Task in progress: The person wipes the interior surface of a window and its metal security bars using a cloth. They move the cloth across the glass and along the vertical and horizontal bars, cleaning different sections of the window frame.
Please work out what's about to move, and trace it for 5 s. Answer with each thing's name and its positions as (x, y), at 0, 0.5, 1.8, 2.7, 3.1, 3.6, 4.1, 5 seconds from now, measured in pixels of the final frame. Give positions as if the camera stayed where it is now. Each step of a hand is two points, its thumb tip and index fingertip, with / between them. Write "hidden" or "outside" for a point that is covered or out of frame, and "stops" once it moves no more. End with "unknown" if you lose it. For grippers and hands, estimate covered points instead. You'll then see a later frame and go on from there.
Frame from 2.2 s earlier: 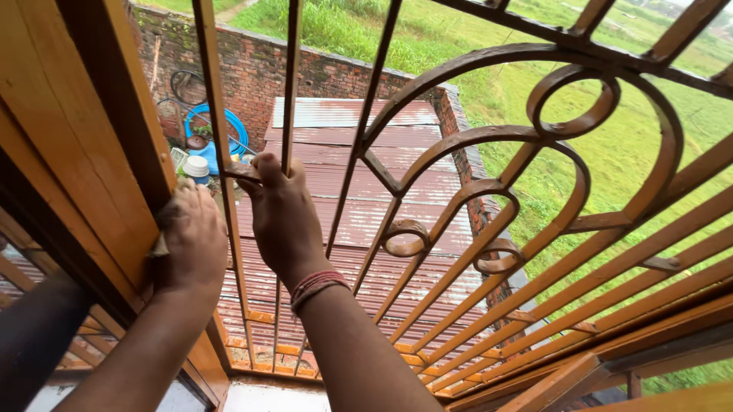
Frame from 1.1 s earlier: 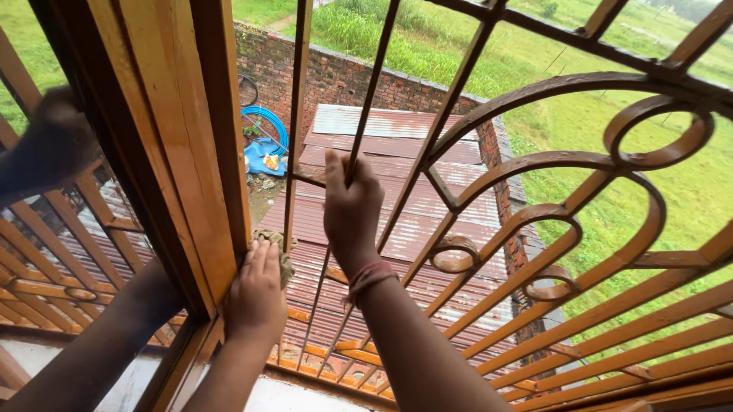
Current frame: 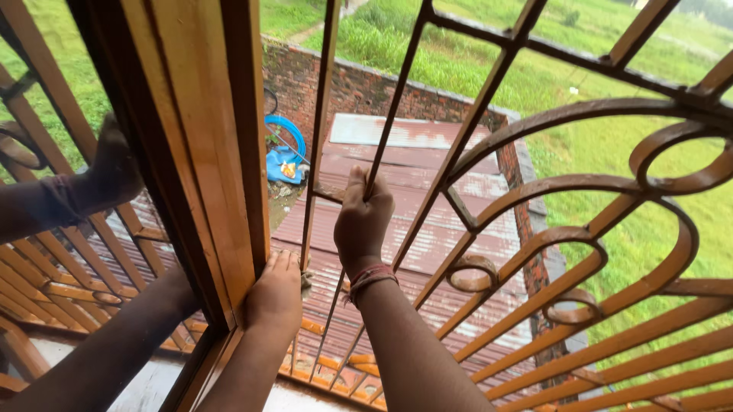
olive-brown cleaning cloth: (305, 283) (289, 262) (298, 271) (309, 109) (318, 84) (339, 85) (357, 54) (340, 73)
left hand: (289, 278)/(293, 252) (289, 286)/(288, 255) (295, 290)/(294, 260) (323, 102)/(326, 105) (344, 77)/(339, 74) (360, 80)/(343, 107) (377, 61)/(358, 24) (346, 83)/(344, 75)
right hand: (359, 167)/(345, 189) (357, 166)/(347, 191) (358, 171)/(349, 196) (361, 175)/(353, 192) (385, 150)/(417, 104) (384, 100)/outside (411, 115)/(469, 18) (411, 109)/(452, 28)

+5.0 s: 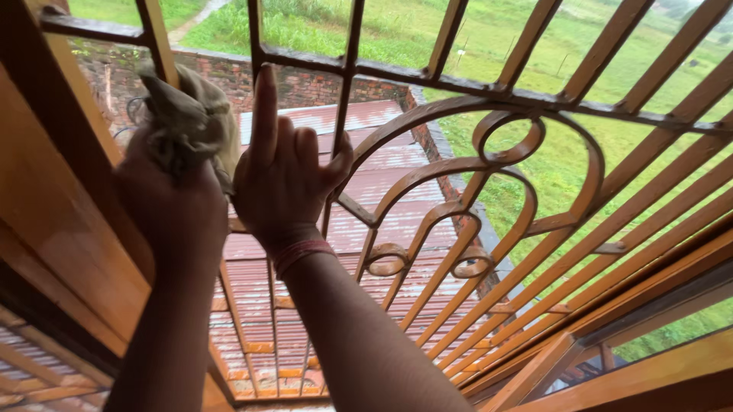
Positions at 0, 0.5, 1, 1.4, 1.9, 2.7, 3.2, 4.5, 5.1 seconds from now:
olive-brown cleaning cloth: (189, 120) (195, 109) (199, 161) (183, 116) (192, 188) (210, 189) (198, 140) (209, 198) (218, 188)
left hand: (197, 128)/(194, 120) (206, 107)/(207, 109) (213, 163)/(212, 158) (146, 83)/(152, 67) (149, 142)/(168, 125) (172, 158)/(189, 150) (146, 112)/(155, 101) (176, 180)/(197, 193) (173, 166)/(191, 155)
right hand: (269, 139)/(279, 71) (274, 135)/(282, 73) (255, 131)/(282, 79) (277, 140)/(281, 75) (257, 134)/(273, 77) (255, 133)/(280, 74) (265, 132)/(278, 74) (256, 133)/(280, 77) (254, 133)/(280, 77)

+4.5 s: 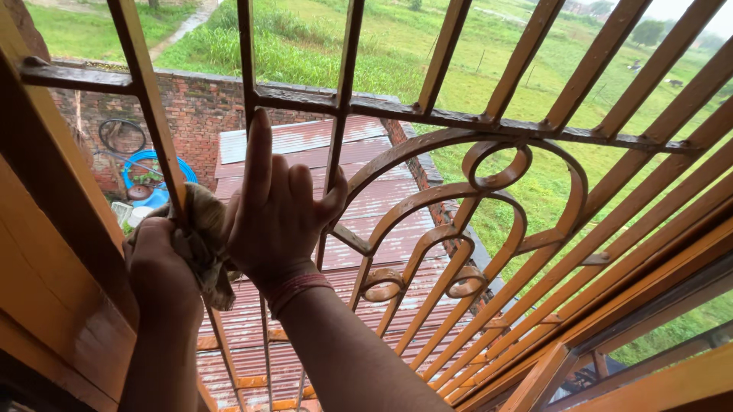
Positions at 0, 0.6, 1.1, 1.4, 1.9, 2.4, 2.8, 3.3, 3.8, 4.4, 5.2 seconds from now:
olive-brown cleaning cloth: (200, 238) (210, 229) (173, 152) (203, 209) (183, 289) (191, 256) (195, 259) (191, 258) (196, 259) (196, 261) (249, 300)
left hand: (164, 221)/(187, 234) (159, 210)/(179, 195) (201, 169)/(162, 136) (210, 221)/(192, 208) (215, 291)/(157, 289) (253, 280)/(243, 273) (260, 277)/(254, 273) (250, 270)/(248, 270) (248, 276)/(248, 277) (243, 283)/(243, 279) (226, 286)/(228, 278)
right hand: (249, 173)/(273, 114) (247, 173)/(274, 114) (258, 178)/(274, 125) (260, 182)/(276, 127) (259, 181)/(277, 125) (302, 200)/(279, 154) (311, 216)/(283, 190) (310, 211)/(290, 196) (308, 211)/(288, 197) (305, 210)/(285, 194) (307, 220)/(286, 204)

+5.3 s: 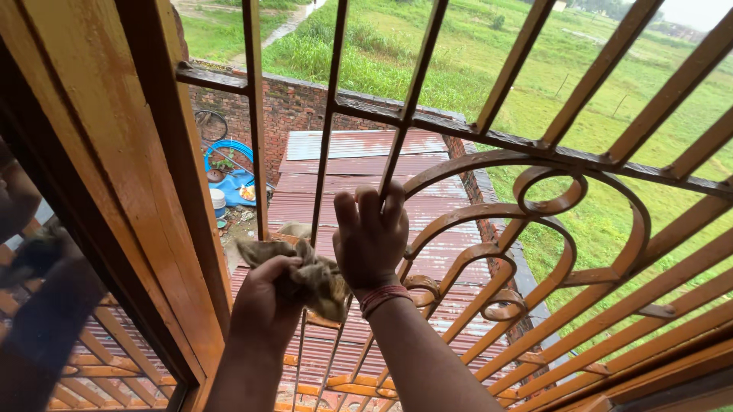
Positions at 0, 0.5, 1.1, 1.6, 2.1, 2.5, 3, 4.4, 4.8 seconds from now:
olive-brown cleaning cloth: (304, 272) (293, 287) (292, 282) (284, 286) (287, 244) (297, 231) (316, 127) (310, 151) (297, 197)
left hand: (291, 257)/(294, 257) (278, 280)/(289, 266) (283, 279)/(296, 263) (275, 277)/(290, 266) (296, 259)/(301, 241) (319, 227)/(323, 207) (310, 84)/(341, 138) (308, 123)/(333, 160) (301, 184)/(321, 193)
right hand: (356, 218)/(342, 200) (359, 216)/(343, 199) (358, 215)/(342, 201) (358, 217)/(343, 203) (347, 213)/(344, 189) (338, 208)/(344, 191) (355, 213)/(341, 193) (347, 220)/(346, 202) (338, 218)/(341, 208)

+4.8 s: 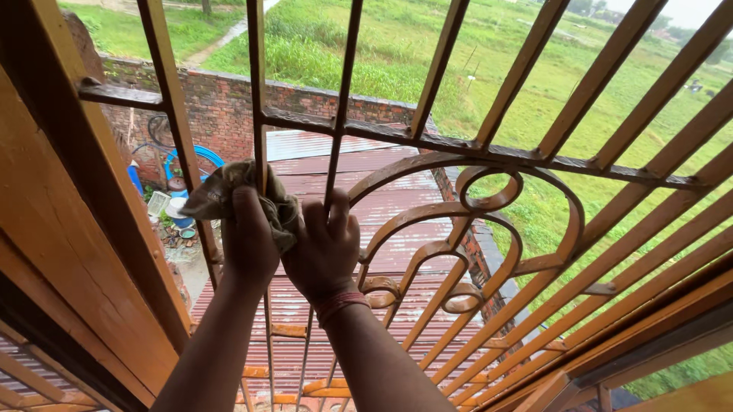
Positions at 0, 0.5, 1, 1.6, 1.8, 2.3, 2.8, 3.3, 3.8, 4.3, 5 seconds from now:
olive-brown cleaning cloth: (246, 200) (239, 145) (250, 217) (247, 190) (245, 221) (238, 143) (241, 172) (241, 202) (244, 156) (239, 197) (254, 216)
left hand: (249, 187)/(272, 195) (237, 111)/(263, 134) (251, 192)/(267, 202) (237, 145)/(256, 167) (247, 192)/(263, 204) (234, 108)/(258, 127) (222, 125)/(240, 138) (234, 172)/(258, 180) (236, 124)/(259, 141) (233, 153)/(260, 170) (249, 191)/(268, 201)
right hand: (290, 218)/(293, 208) (297, 218)/(287, 185) (308, 184)/(320, 150) (306, 186)/(302, 178) (304, 187)/(299, 174) (306, 187)/(301, 182) (301, 187)/(297, 174) (300, 190)/(298, 175) (305, 187)/(300, 175) (295, 184)/(296, 167) (300, 174)/(299, 158)

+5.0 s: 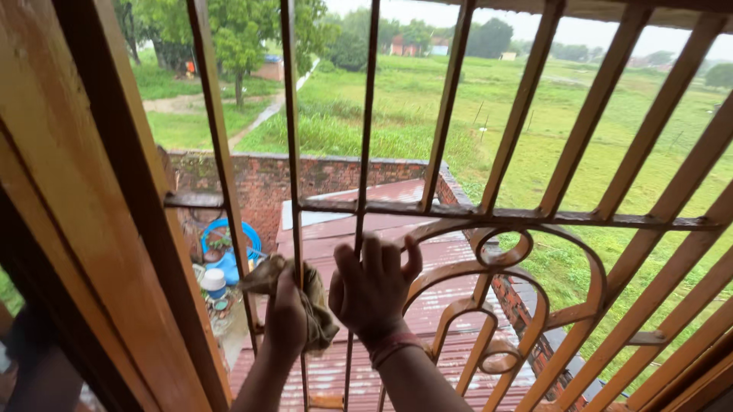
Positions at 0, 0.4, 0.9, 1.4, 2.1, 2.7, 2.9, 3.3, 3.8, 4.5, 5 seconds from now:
olive-brown cleaning cloth: (293, 298) (282, 230) (288, 309) outside (284, 367) (284, 362) (225, 392) (228, 349) (245, 376) (249, 371) (244, 393)
left hand: (288, 274)/(306, 282) (277, 208)/(299, 222) (306, 312)/(300, 293) outside (263, 355)/(265, 328) (274, 367)/(282, 370) (217, 386)/(216, 375) (226, 348)/(219, 331) (252, 368)/(248, 361) (260, 361)/(247, 355) (256, 369)/(256, 367)
right hand: (341, 263)/(341, 250) (345, 261)/(341, 251) (338, 262)/(337, 249) (340, 260)/(337, 248) (340, 260)/(336, 249) (336, 266)/(333, 248) (339, 268)/(336, 246) (338, 272)/(336, 247) (337, 272)/(336, 248) (336, 305)/(329, 265) (330, 389)/(313, 361)

